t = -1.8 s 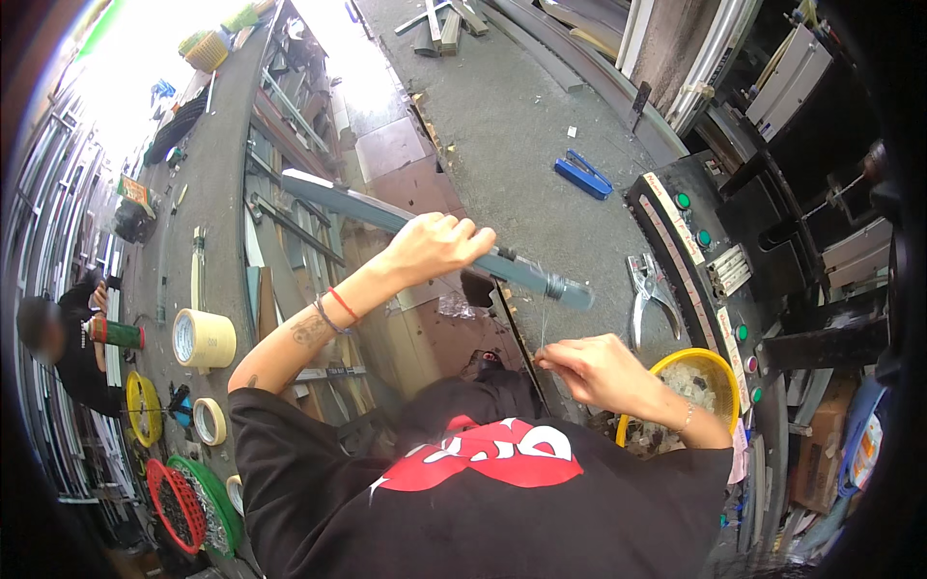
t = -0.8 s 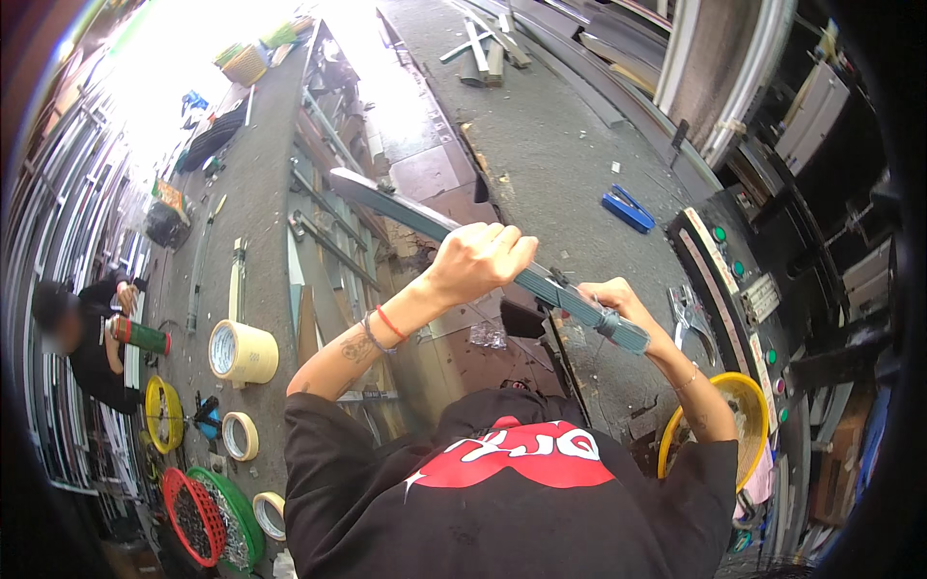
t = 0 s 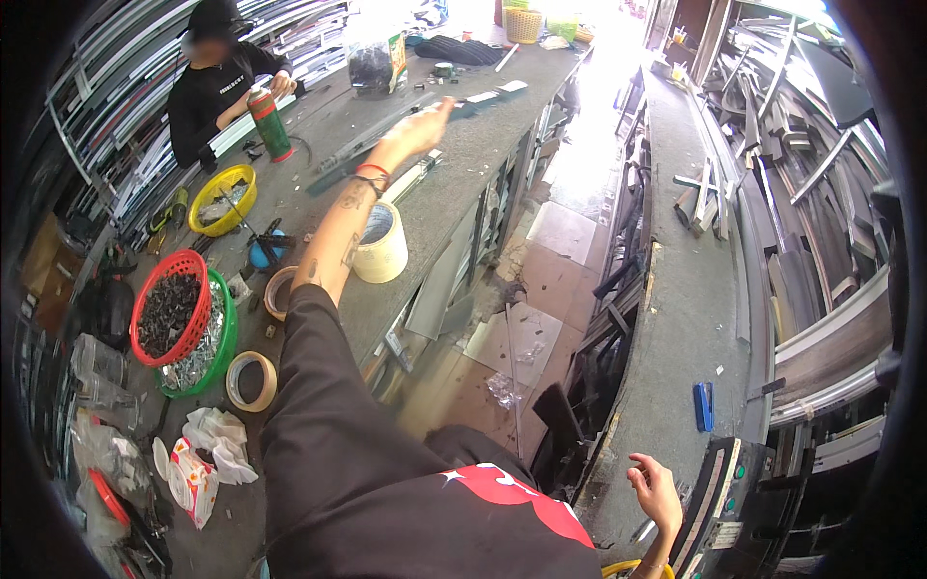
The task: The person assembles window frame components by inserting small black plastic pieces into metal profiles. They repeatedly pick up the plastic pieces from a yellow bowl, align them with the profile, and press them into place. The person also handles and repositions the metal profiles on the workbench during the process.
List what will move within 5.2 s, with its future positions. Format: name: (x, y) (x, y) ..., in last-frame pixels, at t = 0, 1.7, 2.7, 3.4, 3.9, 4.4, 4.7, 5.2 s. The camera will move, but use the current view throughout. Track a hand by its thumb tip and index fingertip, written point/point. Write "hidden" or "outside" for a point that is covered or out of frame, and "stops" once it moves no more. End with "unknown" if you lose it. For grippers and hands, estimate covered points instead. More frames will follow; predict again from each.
wrapped blue-gray profile bundle: (427, 119) (367, 128) (367, 128) (367, 128) (367, 128) (367, 128) hidden hidden
small cream-handled tool: (435, 106) (435, 106) (426, 113) (477, 84) (490, 81) (490, 81) hidden hidden
left hand: (441, 130)/(446, 106) (456, 165)/(453, 156) (335, 165)/(315, 154) (240, 254)/(204, 231) (273, 442)/(275, 451) outside outside unknown
right hand: (628, 473)/(632, 457) (505, 527)/(513, 521) (440, 118)/(438, 113) (488, 83)/(488, 76) (536, 165)/(533, 177) (446, 502)/(433, 495) outside/(442, 578) unknown

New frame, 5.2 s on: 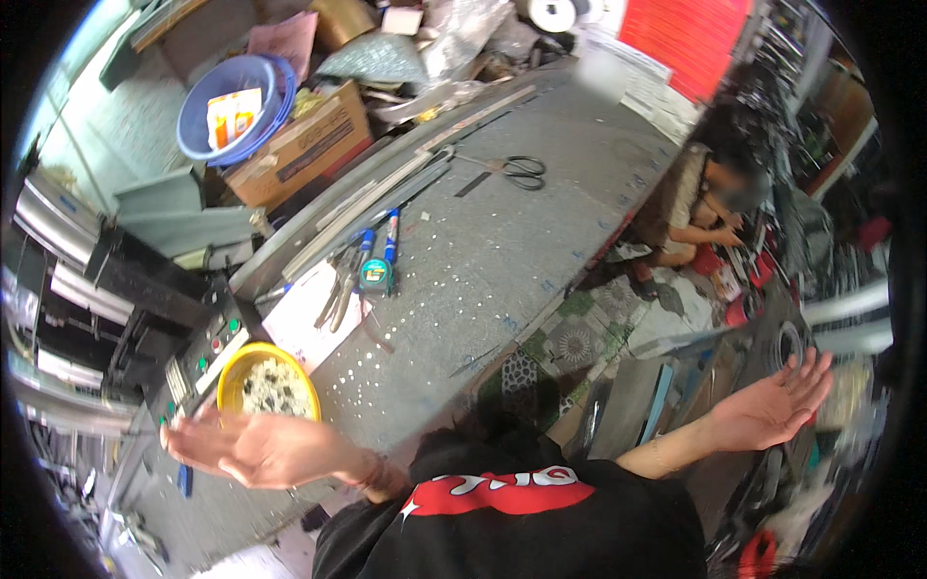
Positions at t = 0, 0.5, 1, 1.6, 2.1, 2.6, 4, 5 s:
dark gray metal profile: (374, 220) (374, 220) (370, 227) (429, 233) (428, 291) (410, 295) stops
beige metal profile: (359, 211) (359, 211) (356, 218) (419, 211) (443, 307) (413, 306) (422, 310) (438, 326)
left hand: (228, 457)/(181, 423) (485, 314)/(440, 288) (401, 392)/(386, 375) (386, 388)/(369, 374) (454, 343)/(423, 309) (401, 336)/(387, 318) (455, 292)/(440, 285) (466, 314)/(452, 298)
right hand: (797, 408)/(811, 350) (448, 281)/(434, 263) (396, 214)/(366, 198) (441, 222)/(417, 208) (446, 251)/(448, 232) (440, 202)/(448, 201) (501, 291)/(501, 296) (521, 277)/(523, 278)

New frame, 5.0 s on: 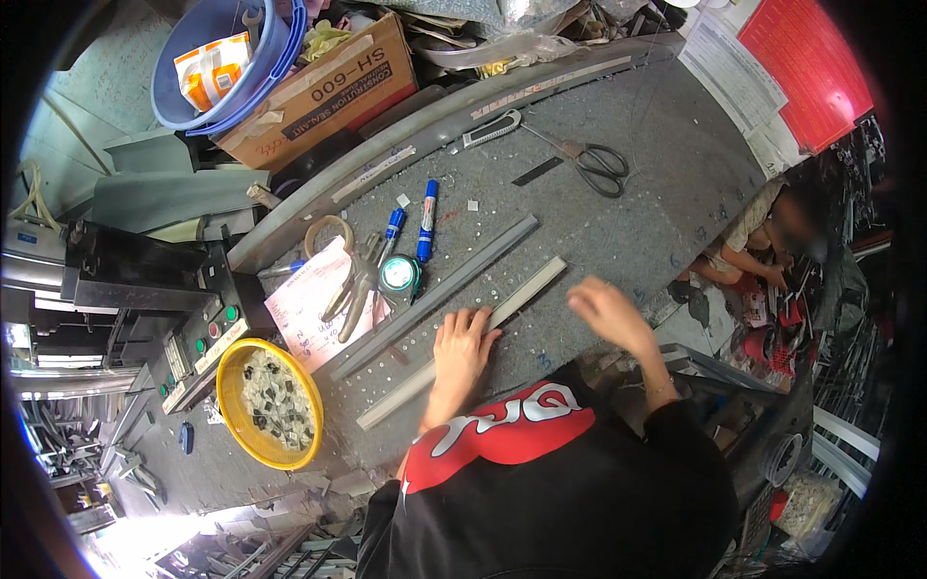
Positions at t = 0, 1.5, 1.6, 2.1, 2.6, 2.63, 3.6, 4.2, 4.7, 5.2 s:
beige metal profile: (463, 342) (428, 359) stops
small black plastic piece: hidden hidden hidden hidden hidden hidden hidden (278, 424) (288, 417) (318, 391)
left hand: (497, 332)/(486, 310) (284, 449)/(266, 457) (275, 457)/(266, 461) (275, 443)/(266, 434) (273, 430)/(269, 418) (273, 433)/(272, 422) (293, 424)/(294, 416) (287, 419)/(280, 417) (270, 435)/(286, 409) (298, 399)/(315, 389)
right hand: (570, 305)/(571, 301) (412, 420)/(411, 419) (406, 415)/(402, 413) (409, 358)/(409, 363) (404, 371)/(405, 375) (404, 371)/(404, 376) (390, 377)/(394, 380) (400, 369)/(396, 362) (330, 422)/(330, 414) (328, 416)/(333, 407)

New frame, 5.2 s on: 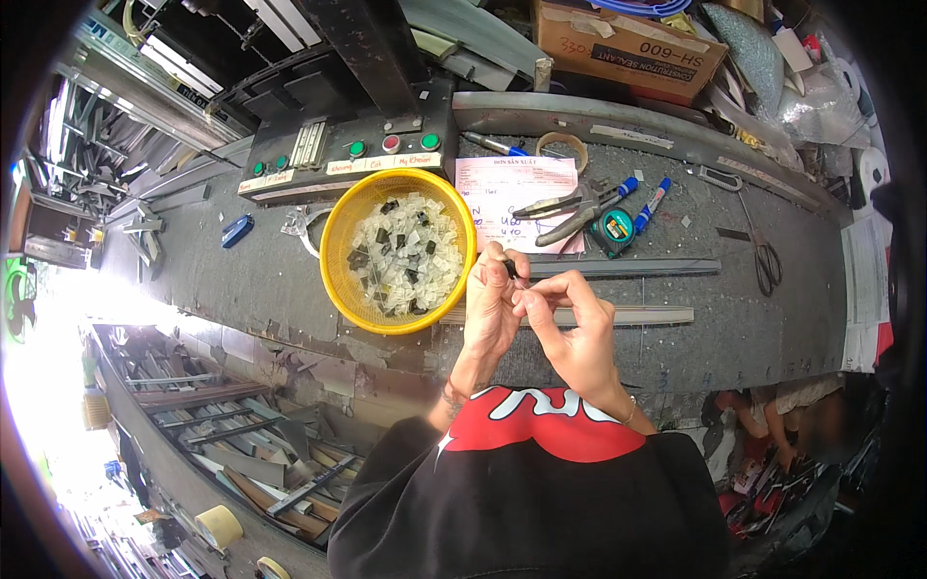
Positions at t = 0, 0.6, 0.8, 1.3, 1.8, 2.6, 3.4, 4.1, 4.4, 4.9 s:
small black plastic piece: (510, 269) (526, 266) (531, 268) (592, 324) (612, 334) hidden hidden hidden hidden hidden
left hand: (487, 262)/(499, 265) (508, 259)/(517, 251) (515, 266)/(523, 257) (585, 315)/(593, 304) (599, 328)/(602, 322) (595, 324)/(596, 303) (596, 324)/(595, 303) (593, 322)/(589, 304) (592, 323)/(587, 304) (607, 345)/(613, 321)
right hand: (524, 298)/(532, 294) (534, 279)/(539, 282) (538, 277)/(543, 278) (587, 327)/(596, 311) (593, 335)/(601, 315) (634, 374)/(628, 375) (632, 371)/(625, 370) (637, 365)/(628, 367) (629, 368)/(621, 371) (629, 372)/(619, 371)

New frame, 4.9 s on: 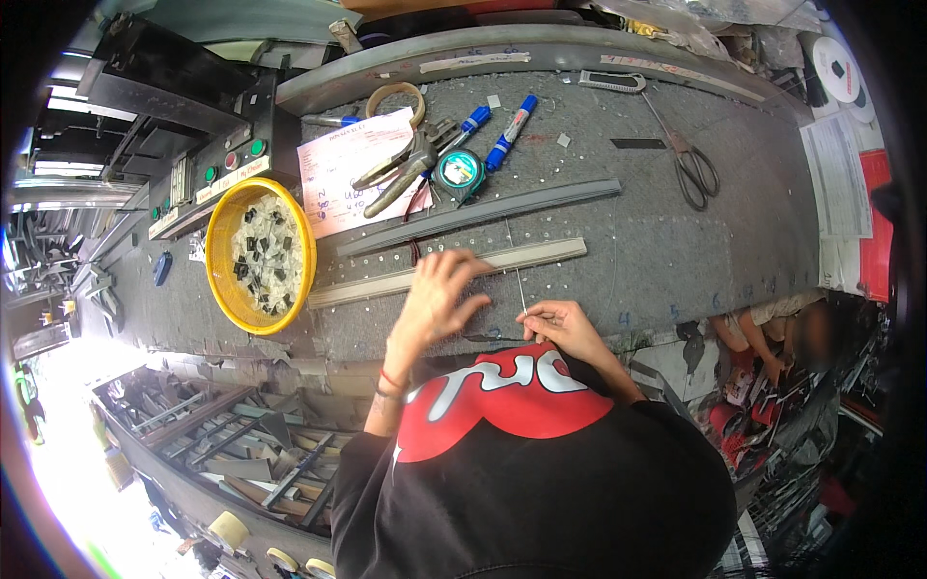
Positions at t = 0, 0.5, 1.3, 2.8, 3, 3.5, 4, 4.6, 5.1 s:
small black plastic piece: hidden hidden hidden hidden hidden hidden (243, 264) (476, 230) (476, 237)
thin gray cord: (519, 281) (518, 274) (532, 245) hidden hidden hidden hidden hidden hidden
left hand: (486, 299)/(487, 272) (513, 316)/(512, 308) (537, 272)/(525, 261) (505, 242)/(507, 238) (482, 247)/(478, 217) (243, 266)/(240, 258) (246, 270)/(238, 266) (474, 238)/(465, 230) (461, 234)/(467, 223)
right hand: (526, 322)/(518, 321) (555, 284)/(552, 273) (523, 218)/(535, 223) (475, 224)/(477, 225) (491, 197)/(485, 204) (521, 217)/(514, 213) (506, 220)/(503, 212) (499, 239)/(498, 238) (490, 247)/(490, 247)

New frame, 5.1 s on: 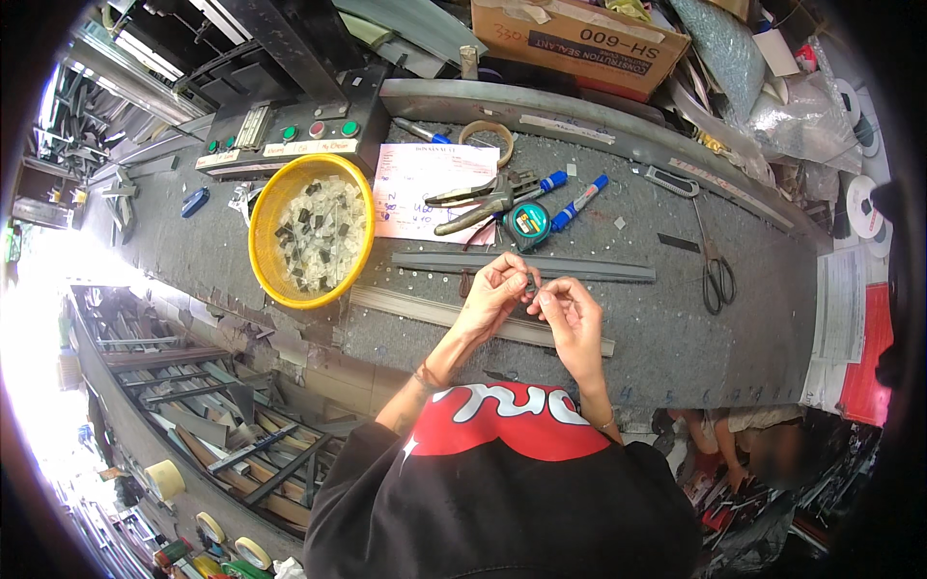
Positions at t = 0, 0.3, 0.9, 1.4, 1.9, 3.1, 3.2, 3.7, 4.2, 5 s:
thin gray cord: hidden hidden hidden hidden hidden (572, 302) (576, 309) (580, 364) (556, 341) hidden
left hand: (519, 277)/(524, 270) (513, 282)/(525, 272) (517, 286)/(524, 275) (525, 295)/(531, 283) (520, 296)/(529, 290) (488, 300)/(508, 288) (489, 295)/(508, 284) (499, 297)/(517, 289) (512, 278)/(519, 279) (517, 254)/(515, 238)
right hand: (542, 297)/(540, 297) (536, 298)/(534, 299) (532, 301)/(532, 301) (529, 301)/(540, 289) (538, 303)/(548, 291) (645, 313)/(649, 308) (648, 325)/(653, 321) (659, 445)/(663, 446) (599, 375)/(608, 365) (538, 251)/(538, 245)

